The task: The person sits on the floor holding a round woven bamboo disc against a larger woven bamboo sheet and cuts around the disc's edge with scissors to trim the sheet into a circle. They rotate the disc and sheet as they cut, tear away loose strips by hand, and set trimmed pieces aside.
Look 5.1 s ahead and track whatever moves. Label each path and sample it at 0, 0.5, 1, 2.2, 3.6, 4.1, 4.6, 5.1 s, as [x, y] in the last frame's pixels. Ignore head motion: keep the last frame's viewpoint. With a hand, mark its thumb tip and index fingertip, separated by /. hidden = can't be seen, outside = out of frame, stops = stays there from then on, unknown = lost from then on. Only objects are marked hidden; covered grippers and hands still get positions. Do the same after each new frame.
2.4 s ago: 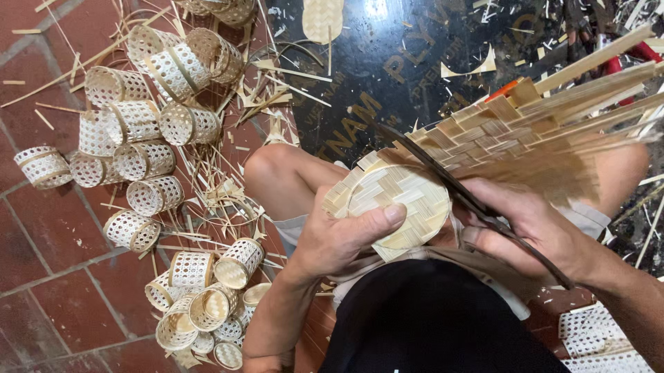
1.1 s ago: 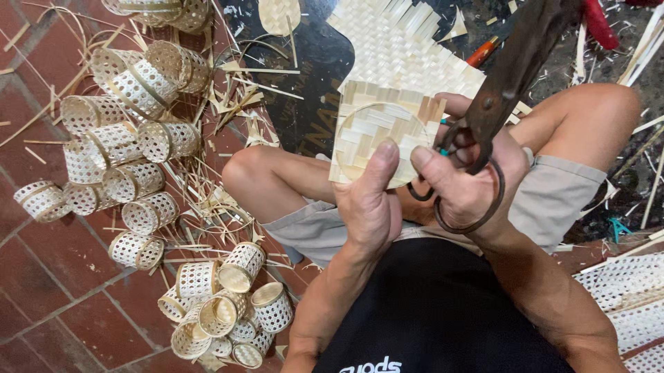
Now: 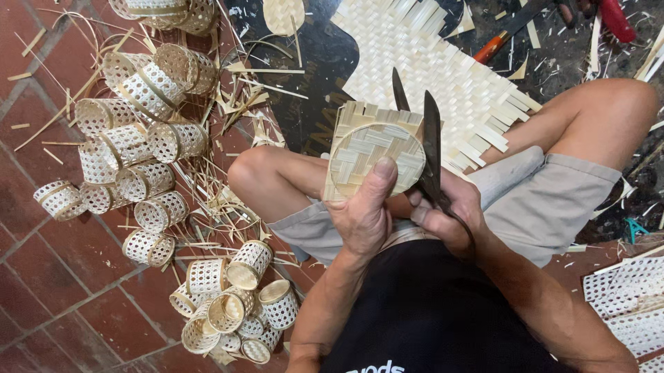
large dark metal scissors: [433, 176] [438, 184] [440, 185] [455, 201] [447, 210] [433, 184] [483, 125] [468, 135]
round woven bamboo disc with rim: [378, 160] [386, 170] [387, 178] [390, 200] [392, 229] [385, 226] [404, 162] [385, 151]
small woven bamboo cutout: [376, 151] [384, 161] [385, 170] [384, 197] [389, 224] [381, 223] [407, 156] [389, 147]
left hand: [384, 164]/[381, 145] [391, 174]/[397, 160] [394, 182]/[401, 166] [400, 209]/[412, 193] [393, 241]/[400, 218] [392, 242]/[408, 218] [363, 225]/[389, 158] [390, 151]/[390, 131]
right hand: [422, 215]/[406, 184] [437, 223]/[412, 183] [439, 222]/[418, 184] [456, 228]/[436, 211] [447, 243]/[427, 218] [438, 222]/[404, 179] [425, 169]/[436, 129] [418, 178]/[432, 118]

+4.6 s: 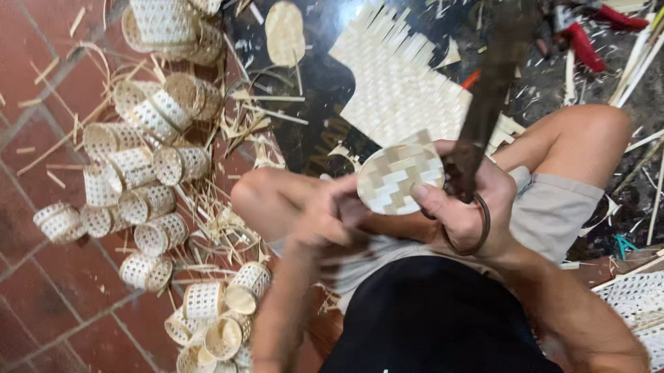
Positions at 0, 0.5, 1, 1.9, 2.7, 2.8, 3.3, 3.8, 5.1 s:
large dark metal scissors: [472, 145] [460, 155] [427, 191] [436, 195] [445, 197] [445, 197] [443, 200] [453, 208] [542, 208]
round woven bamboo disc with rim: [400, 180] [383, 170] [379, 173] [385, 181] [389, 186] [390, 187] [388, 194] [385, 202] [407, 179]
small woven bamboo cutout: [404, 174] [386, 166] [382, 168] [388, 177] [393, 183] [394, 183] [391, 191] hidden [393, 176]
left hand: [364, 238]/[386, 176] [387, 169]/[387, 151] [385, 171]/[381, 152] [392, 182]/[388, 163] [400, 188]/[400, 173] [398, 190]/[398, 173] [399, 198]/[405, 181] [396, 205]/[402, 190] [406, 186]/[406, 169]
right hand: [421, 186]/[429, 149] [414, 195]/[426, 140] [416, 226]/[402, 193] [426, 228]/[415, 206] [434, 231]/[409, 174] [439, 234]/[414, 179] [439, 233]/[425, 205] [455, 226]/[427, 191] [535, 232]/[559, 206]

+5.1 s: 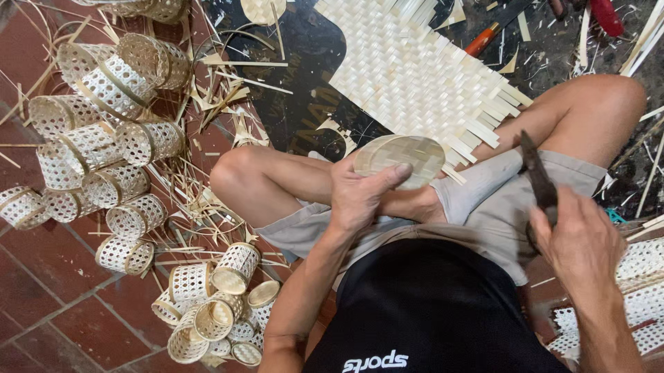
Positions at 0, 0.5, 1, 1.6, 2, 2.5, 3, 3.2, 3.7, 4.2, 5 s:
large dark metal scissors: [542, 189] [563, 236] [563, 236] [563, 236] [563, 236] [563, 236] [563, 236] [563, 236] [563, 236] [544, 198] [461, 183]
round woven bamboo disc with rim: [405, 162] [430, 139] [431, 136] [431, 144] [506, 128] [428, 164] [429, 167] [430, 167] [419, 160] [360, 106] [384, 82]
large woven bamboo sheet: [417, 73] [417, 73] [418, 56] [389, 68] [444, 64] [482, 130] [483, 130] [483, 130] [480, 126] [454, 66] [477, 2]
small woven bamboo cutout: [390, 159] [342, 88] outside outside outside hidden hidden hidden hidden hidden hidden
left hand: [403, 170]/[403, 150] [317, 82]/[331, 91] [354, 61]/[338, 51] [339, 76]/[349, 64] [348, 114]/[353, 85] [390, 141]/[424, 144] [411, 168]/[418, 147] [413, 177]/[420, 148] [413, 159]/[413, 144] [351, 111]/[352, 96] [370, 101]/[365, 63]
right hand: [531, 212]/[559, 186] [452, 137]/[448, 144] [444, 127]/[443, 124] [444, 138]/[443, 126] [543, 125]/[548, 102] [446, 161]/[449, 146] [416, 195]/[445, 143] [418, 192]/[443, 141] [410, 192]/[446, 143] [532, 225]/[555, 211] [445, 215]/[439, 161]

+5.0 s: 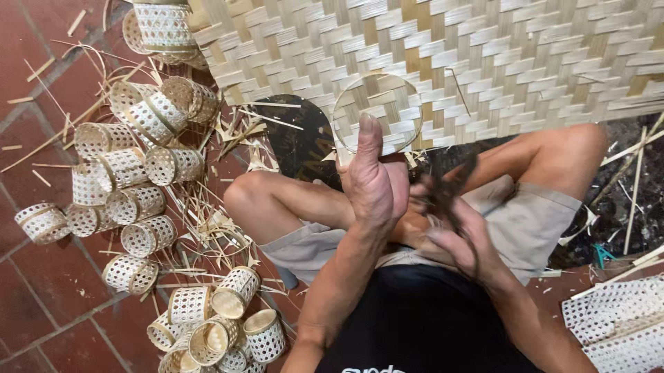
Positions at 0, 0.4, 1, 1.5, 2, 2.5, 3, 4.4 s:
large dark metal scissors: [446, 202] [424, 185] [430, 191] [428, 193] [430, 192] [425, 192] [416, 193] [426, 224]
round woven bamboo disc with rim: [378, 114] [373, 135] [389, 134] [388, 141] [386, 151] [377, 161] [369, 165] [379, 199]
large woven bamboo sheet: [446, 57] [426, 73] [432, 88] [434, 96] [436, 103] [425, 107] [421, 116] [432, 148]
left hand: [366, 127]/[363, 100] [362, 144]/[371, 123] [376, 145]/[381, 122] [373, 150]/[378, 132] [368, 157]/[389, 152] [365, 166]/[364, 163] [361, 170]/[371, 170] [371, 200]/[373, 188]
right hand: [434, 234]/[429, 186] [422, 221]/[405, 168] [435, 232]/[413, 176] [421, 232]/[405, 194] [421, 224]/[400, 193] [408, 226]/[399, 211] [405, 231]/[398, 226] [420, 257]/[406, 244]

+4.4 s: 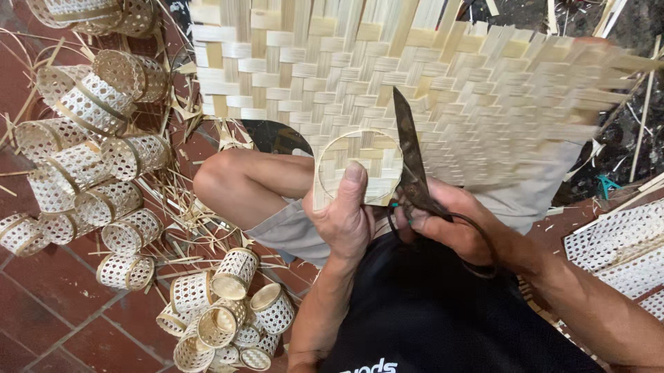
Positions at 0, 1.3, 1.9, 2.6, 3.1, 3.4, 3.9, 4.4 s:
large dark metal scissors: [417, 186] [424, 187] [428, 192] [442, 192] [441, 192] [453, 192] [457, 190] [478, 191]
round woven bamboo disc with rim: [360, 168] [360, 181] [363, 190] [373, 192] [376, 198] [378, 204] [382, 202] [391, 216]
large woven bamboo sheet: [415, 98] [397, 73] [422, 84] [440, 73] [455, 72] [482, 79] [511, 68] [569, 80]
left hand: [351, 170]/[352, 155] [352, 181]/[359, 171] [355, 188]/[364, 183] [369, 192]/[382, 183] [372, 199]/[383, 192] [376, 200]/[389, 186] [381, 201]/[398, 189] [393, 219]/[406, 196]
right hand: [413, 225]/[397, 211] [426, 232]/[400, 203] [434, 240]/[425, 224] [455, 231]/[427, 205] [451, 233]/[437, 212] [455, 231]/[428, 198] [473, 227]/[435, 189] [499, 217]/[449, 186]

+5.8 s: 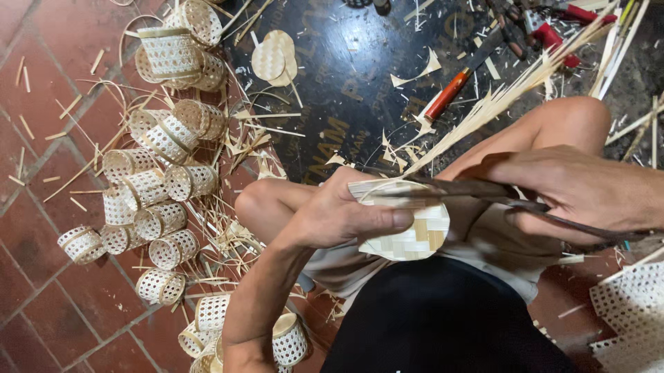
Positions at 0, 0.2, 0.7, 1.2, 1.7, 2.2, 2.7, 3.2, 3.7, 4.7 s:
large dark metal scissors: [493, 197] [500, 188] [533, 142] [566, 131] [518, 142] [449, 179] [456, 183] [458, 183] [459, 188] [469, 195]
round woven bamboo disc with rim: [405, 220] [401, 203] [430, 184] [453, 155] [422, 143] [401, 152] [408, 161] [406, 167] [406, 179] [416, 201]
large woven bamboo sheet: [503, 98] [508, 95] [488, 115] stops
small woven bamboo cutout: hidden hidden [424, 180] [454, 149] [424, 135] [405, 145] [411, 154] [406, 161] [406, 173] [413, 197]
left hand: [406, 223]/[419, 207] [404, 204]/[418, 194] [445, 188]/[451, 172] [413, 154]/[442, 151] [428, 145]/[424, 122] [408, 154]/[401, 135] [414, 163]/[411, 146] [415, 170]/[415, 155] [414, 183]/[417, 165] [423, 211]/[425, 194]
right hand: [518, 216]/[497, 197] [509, 211]/[468, 176] [499, 189]/[480, 143] [489, 168]/[514, 116] [452, 170]/[481, 122] [431, 212]/[423, 175] [438, 213]/[432, 184] [451, 210]/[438, 176] [461, 216]/[440, 181] [494, 225]/[457, 174]

